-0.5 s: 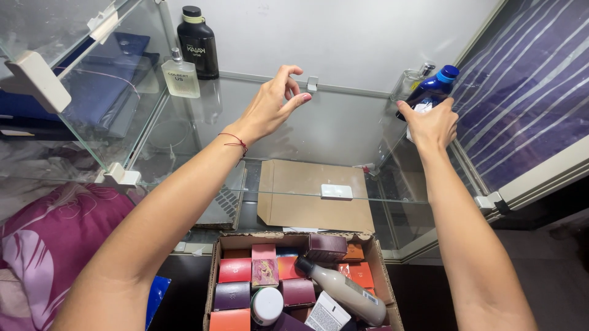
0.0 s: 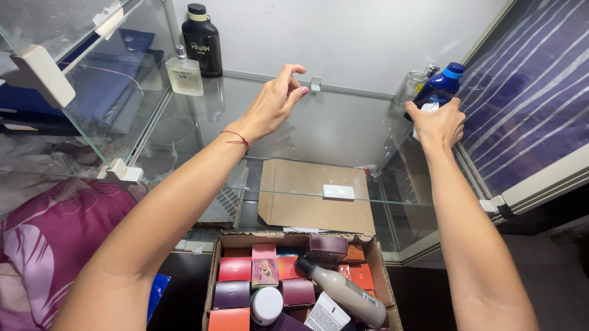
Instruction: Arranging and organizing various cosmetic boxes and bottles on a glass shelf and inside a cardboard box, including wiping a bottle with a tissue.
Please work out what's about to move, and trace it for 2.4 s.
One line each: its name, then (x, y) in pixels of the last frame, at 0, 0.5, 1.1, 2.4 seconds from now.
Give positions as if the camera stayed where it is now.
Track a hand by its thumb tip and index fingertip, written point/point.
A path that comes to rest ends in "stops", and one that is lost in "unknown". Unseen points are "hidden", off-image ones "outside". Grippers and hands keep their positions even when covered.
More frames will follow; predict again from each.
left hand: (304, 89)/(303, 74) (301, 88)/(301, 73) (300, 90)/(300, 75) (277, 79)/(266, 61)
right hand: (409, 106)/(448, 104) (409, 106)/(448, 107) (415, 104)/(465, 90) (413, 100)/(469, 87)

